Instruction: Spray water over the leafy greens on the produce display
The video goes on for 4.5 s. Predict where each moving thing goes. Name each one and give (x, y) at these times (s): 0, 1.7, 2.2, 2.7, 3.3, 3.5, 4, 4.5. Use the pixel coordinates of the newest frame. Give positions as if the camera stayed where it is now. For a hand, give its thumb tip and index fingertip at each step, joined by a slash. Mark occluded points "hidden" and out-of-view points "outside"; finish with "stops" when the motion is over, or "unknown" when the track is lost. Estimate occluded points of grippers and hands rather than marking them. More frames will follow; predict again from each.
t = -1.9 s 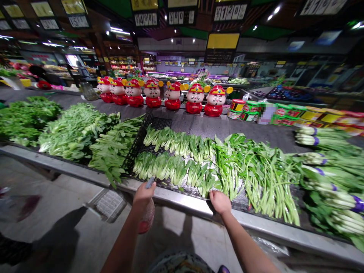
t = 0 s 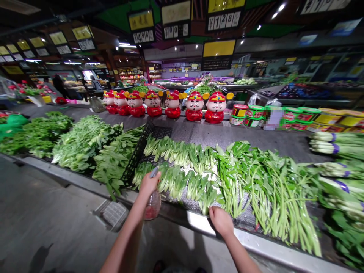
clear pink spray bottle: (152, 199) (124, 217) (116, 218) (109, 219) (106, 226) (105, 228) (111, 220) (113, 223)
left hand: (160, 173)/(159, 180) (138, 190)/(141, 188) unknown
right hand: (210, 206)/(212, 215) (195, 197)/(196, 203) stops

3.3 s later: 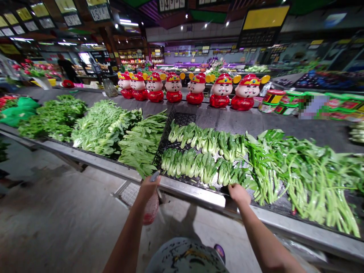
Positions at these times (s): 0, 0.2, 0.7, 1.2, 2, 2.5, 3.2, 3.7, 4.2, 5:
clear pink spray bottle: (152, 206) (151, 208) (157, 201) (160, 204) (175, 203) (186, 197) (190, 203) (192, 210) (203, 206) (208, 204)
right hand: (230, 185)/(231, 190) (230, 185)/(231, 190) (230, 185)/(231, 190) (230, 184)/(230, 189) (230, 185)/(230, 190) (230, 184)/(229, 189) (235, 180)/(233, 185) (250, 186)/(249, 192) stops

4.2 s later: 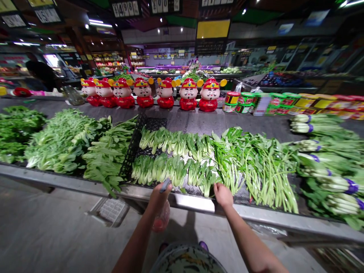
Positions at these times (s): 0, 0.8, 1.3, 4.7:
clear pink spray bottle: (162, 213) (166, 211) (170, 216) (196, 210)
left hand: (170, 185)/(169, 192) (173, 187)/(174, 192) (178, 189)/(177, 195) (207, 189)/(207, 186)
right hand: (214, 183)/(215, 189) (214, 184)/(215, 190) (213, 185)/(214, 190) (230, 188)/(230, 195)

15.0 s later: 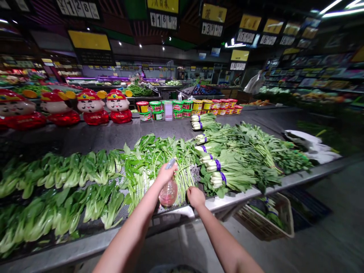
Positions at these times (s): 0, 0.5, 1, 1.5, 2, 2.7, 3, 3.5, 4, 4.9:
clear pink spray bottle: (168, 188) (162, 192) (156, 194) (153, 195) (148, 194) (144, 195) (139, 194) (137, 196) (127, 202) (131, 208)
left hand: (178, 163)/(177, 169) (172, 167)/(171, 172) (166, 165)/(167, 168) (162, 166)/(161, 169) (158, 166)/(157, 168) (152, 166)/(152, 168) (147, 164)/(147, 168) (143, 167)/(143, 168) (133, 171)/(130, 168) (139, 179)/(138, 174)

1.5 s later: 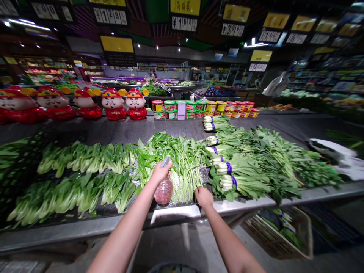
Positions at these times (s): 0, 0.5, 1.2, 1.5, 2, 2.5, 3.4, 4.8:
clear pink spray bottle: (163, 187) (159, 187) (155, 186) (151, 185) (149, 187) (140, 191) (144, 196) hidden
left hand: (173, 162)/(172, 165) (170, 161)/(169, 163) (164, 161)/(164, 163) (159, 158)/(159, 162) (156, 160)/(156, 162) (146, 164)/(144, 160) (152, 171)/(151, 167) unknown

